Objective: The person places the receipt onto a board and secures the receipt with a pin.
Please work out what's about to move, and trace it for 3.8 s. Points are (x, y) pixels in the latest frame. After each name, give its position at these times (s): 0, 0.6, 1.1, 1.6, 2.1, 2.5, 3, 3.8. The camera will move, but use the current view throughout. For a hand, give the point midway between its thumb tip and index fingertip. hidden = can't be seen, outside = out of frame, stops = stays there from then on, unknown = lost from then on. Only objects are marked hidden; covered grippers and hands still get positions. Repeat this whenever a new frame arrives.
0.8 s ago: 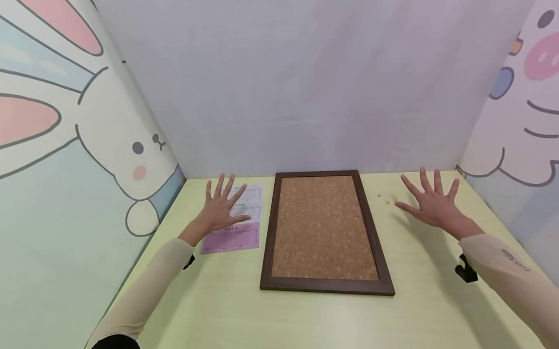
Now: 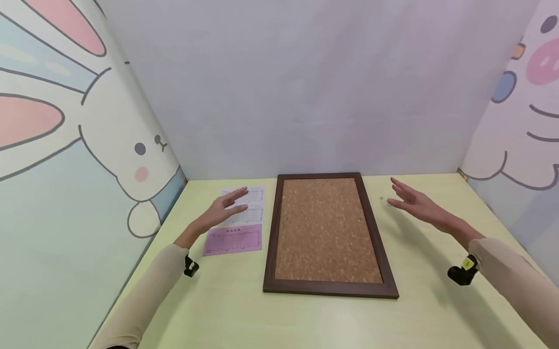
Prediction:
left hand: (245, 198) (242, 201) (232, 197) (223, 190) (216, 194) (218, 193) (221, 194) (212, 187)
right hand: (396, 190) (389, 205) (387, 215) (389, 216) (386, 222) (384, 224) (384, 222) (388, 211)

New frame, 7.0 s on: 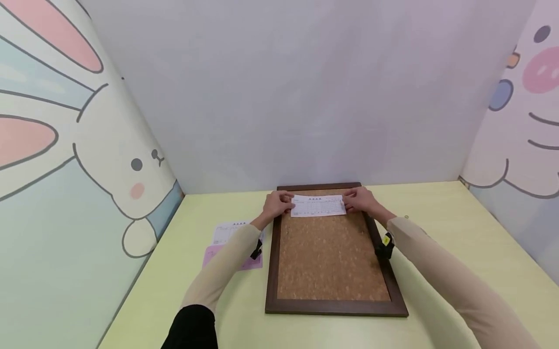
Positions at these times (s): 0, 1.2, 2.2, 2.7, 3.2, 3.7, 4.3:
orange push pin: hidden (393, 216) (363, 211) (328, 233) (330, 231) (328, 231) (335, 220)
right hand: (346, 199) (401, 219) (369, 213) (332, 235) (336, 232) (330, 231) (340, 223)

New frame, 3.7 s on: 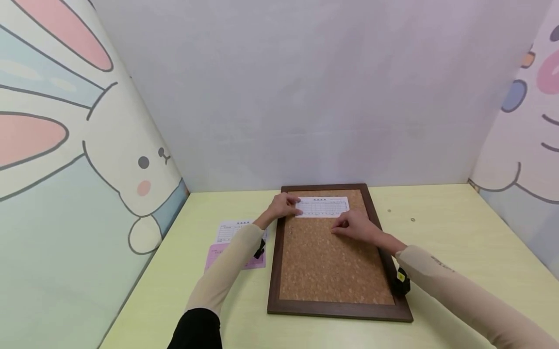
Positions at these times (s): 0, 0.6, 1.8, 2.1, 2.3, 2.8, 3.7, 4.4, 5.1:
orange push pin: (332, 232) (340, 221) (323, 199) stops
left hand: (302, 207) (302, 208) (303, 211) (304, 211) (303, 211) (303, 211) (303, 211) (299, 210) (276, 229)
right hand: (334, 232) (344, 224) (325, 199) (324, 201) (323, 202) (324, 203) (325, 202) (354, 211) (377, 227)

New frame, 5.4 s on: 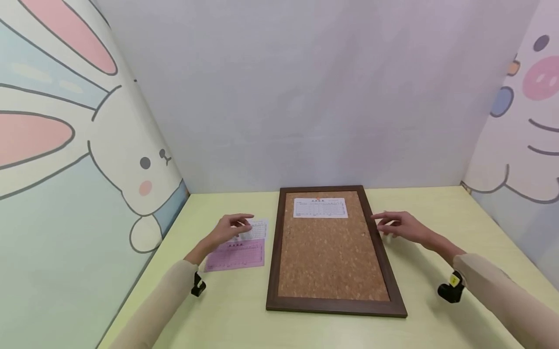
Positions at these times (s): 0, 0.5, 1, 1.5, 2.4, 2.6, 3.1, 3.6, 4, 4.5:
white paper receipt: (245, 231) (245, 231) (245, 231) (243, 225) (238, 210) (241, 206) (267, 215) (292, 228) (314, 229) (323, 234)
left hand: (250, 225) (220, 227) (219, 231) (220, 232) (211, 215) (213, 214) (236, 220) (263, 231) (285, 231) (295, 236)
right hand: (380, 225) (386, 231) (380, 235) (374, 230) (354, 221) (339, 222) (312, 218) (319, 226) (343, 228) (348, 232)

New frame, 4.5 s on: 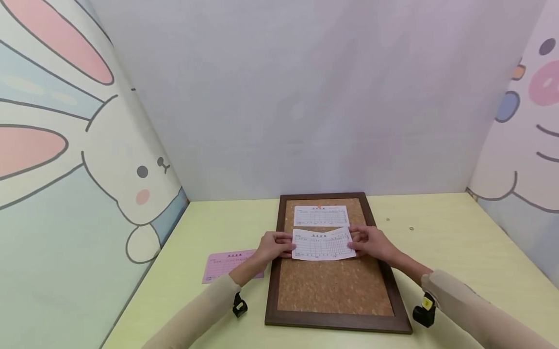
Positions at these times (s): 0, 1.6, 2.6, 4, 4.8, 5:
green push pin: (411, 229) hidden hidden (333, 258) (332, 242) (329, 235)
right hand: (350, 241) (391, 226) unknown

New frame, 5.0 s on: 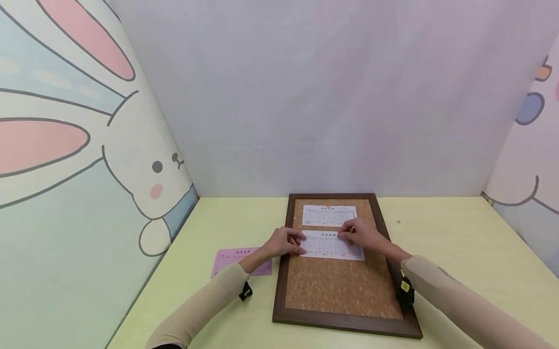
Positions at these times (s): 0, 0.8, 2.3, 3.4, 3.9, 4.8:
left hand: (306, 250) (306, 249) (306, 249) (306, 250) (280, 256) (218, 261)
right hand: (341, 238) (333, 236) (333, 233) (334, 235) (345, 247) (286, 257)

